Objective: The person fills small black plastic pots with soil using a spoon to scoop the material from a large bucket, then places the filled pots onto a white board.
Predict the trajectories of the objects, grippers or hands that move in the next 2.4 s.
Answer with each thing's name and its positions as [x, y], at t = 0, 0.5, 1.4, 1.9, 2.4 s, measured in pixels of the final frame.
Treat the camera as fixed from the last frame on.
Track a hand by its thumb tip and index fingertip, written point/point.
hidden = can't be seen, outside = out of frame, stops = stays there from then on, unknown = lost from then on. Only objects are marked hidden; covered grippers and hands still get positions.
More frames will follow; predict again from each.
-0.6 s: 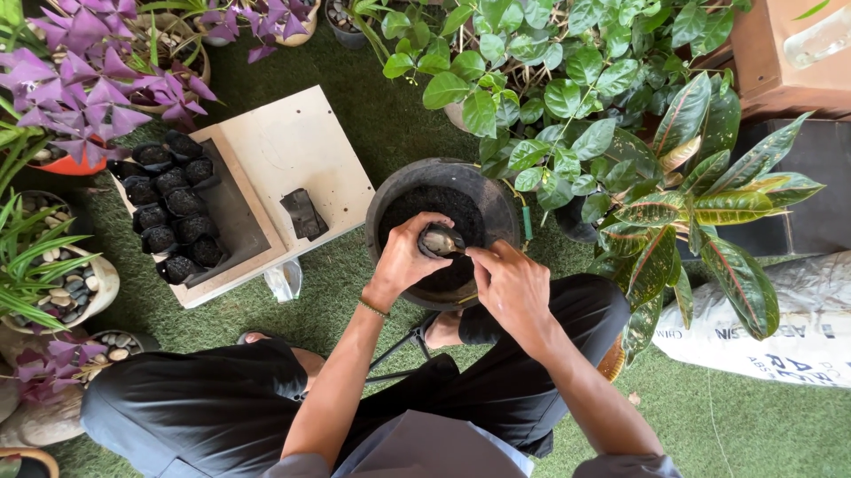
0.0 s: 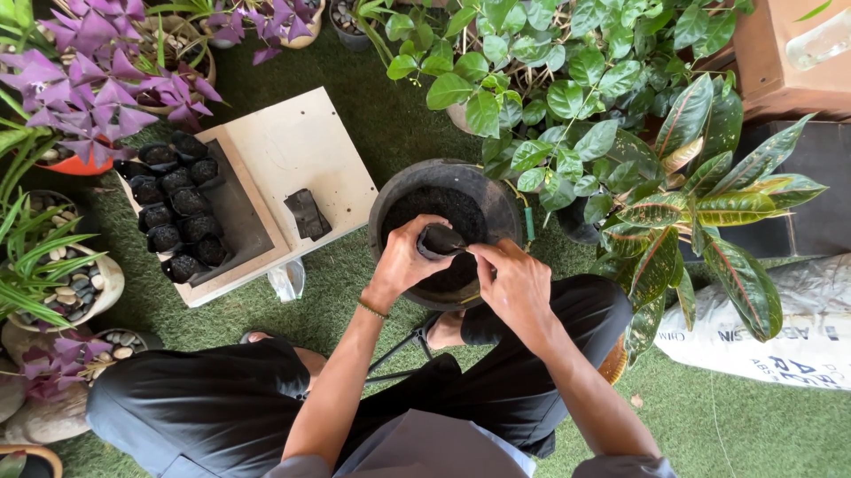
small black plastic pot: [439, 242] [432, 245] [394, 226] [417, 222] [445, 231]
metal spoon: [460, 248] [452, 251] [471, 237] [478, 231] [500, 222]
left hand: [450, 256]/[449, 221] [445, 257]/[443, 222] [413, 244]/[399, 210] [436, 241]/[426, 206] [462, 252]/[456, 216]
right hand: [481, 256]/[470, 254] [473, 257]/[464, 256] [440, 256]/[441, 257] [491, 232]/[487, 229] [515, 229]/[507, 226]

